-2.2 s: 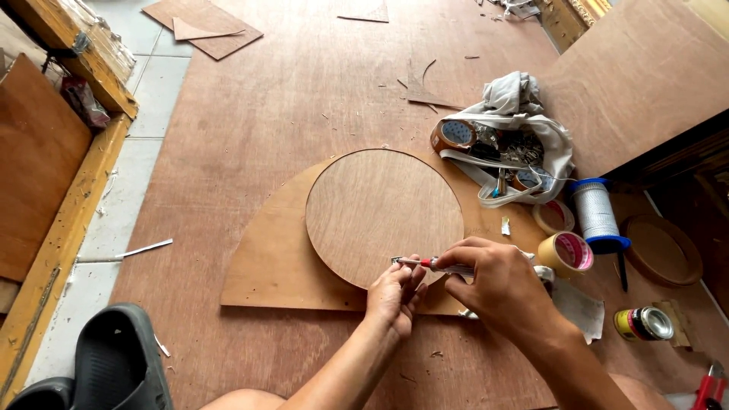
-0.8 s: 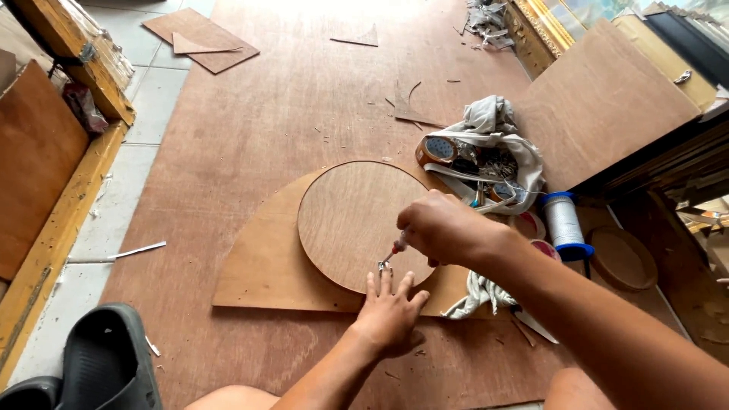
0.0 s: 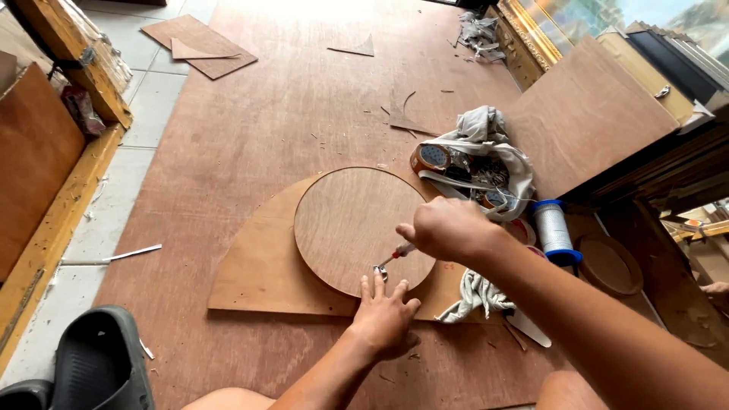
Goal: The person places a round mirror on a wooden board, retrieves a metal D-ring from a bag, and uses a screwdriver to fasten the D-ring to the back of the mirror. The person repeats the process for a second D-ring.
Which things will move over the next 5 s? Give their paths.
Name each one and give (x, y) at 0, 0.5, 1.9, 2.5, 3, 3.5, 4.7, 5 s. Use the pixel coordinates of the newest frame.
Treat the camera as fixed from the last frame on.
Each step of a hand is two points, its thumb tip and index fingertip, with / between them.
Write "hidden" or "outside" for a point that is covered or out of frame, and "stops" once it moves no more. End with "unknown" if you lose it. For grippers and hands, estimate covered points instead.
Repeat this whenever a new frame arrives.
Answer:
right hand: (396, 228)/(431, 236) (400, 223)/(414, 232) (425, 248)/(393, 245) (413, 249)/(390, 260) (429, 245)/(400, 256) (394, 262)/(392, 223) (416, 270)/(392, 228) (403, 251)/(409, 261)

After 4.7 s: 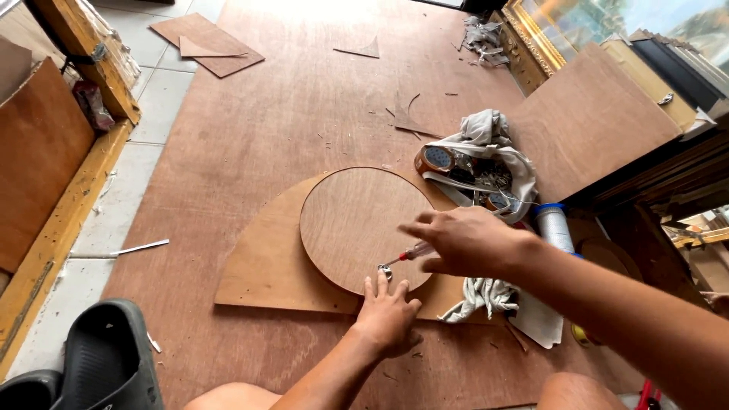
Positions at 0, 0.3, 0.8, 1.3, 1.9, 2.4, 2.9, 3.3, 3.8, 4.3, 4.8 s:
screwdriver with red and clear handle: (413, 252) (408, 251) (403, 248) (405, 252) (405, 249) (404, 250) (406, 247) (402, 246) (403, 244) (400, 244) (395, 246)
right hand: (420, 269)/(397, 226) (408, 249)/(414, 259) (406, 250)/(397, 243) (424, 258)/(401, 259) (433, 247)/(404, 258) (418, 239)/(396, 254) (417, 253)/(383, 228) (397, 226)/(422, 240) (397, 226)/(421, 236) (391, 231)/(406, 237) (392, 237)/(397, 239)

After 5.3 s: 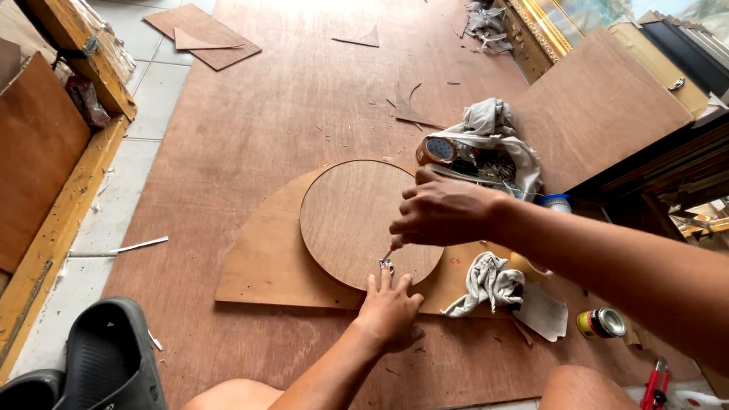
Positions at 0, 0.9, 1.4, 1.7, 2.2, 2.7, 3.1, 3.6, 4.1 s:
right hand: (397, 243)/(412, 239) (411, 235)/(406, 235) (393, 246)/(397, 207) (390, 254)/(397, 244) (409, 245)/(406, 253) (413, 246)/(397, 246) (394, 244)/(419, 244) (404, 236)/(416, 241) (395, 250)/(410, 245)

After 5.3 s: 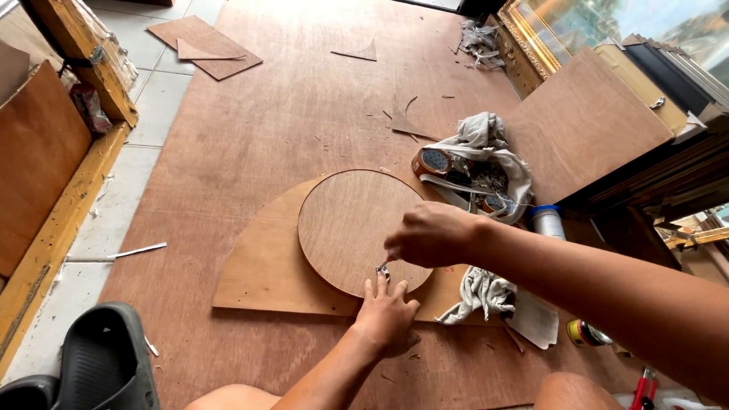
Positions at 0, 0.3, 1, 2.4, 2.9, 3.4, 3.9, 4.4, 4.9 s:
right hand: (387, 258)/(406, 254) (400, 252)/(394, 223) (399, 241)/(406, 250) (391, 257)/(400, 260) (402, 240)/(394, 247) (397, 244)/(423, 248) (390, 250)/(394, 251) (397, 245)/(390, 256) (399, 245)/(428, 241)

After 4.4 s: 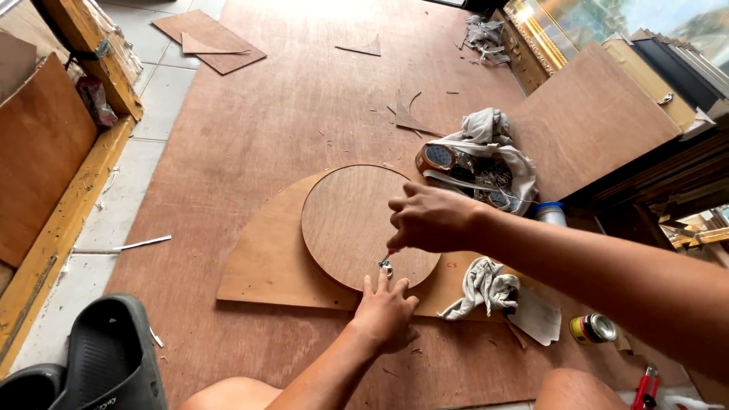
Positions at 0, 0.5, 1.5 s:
right hand: (400, 241)/(393, 252) (403, 241)/(431, 237) (401, 255)/(395, 258)

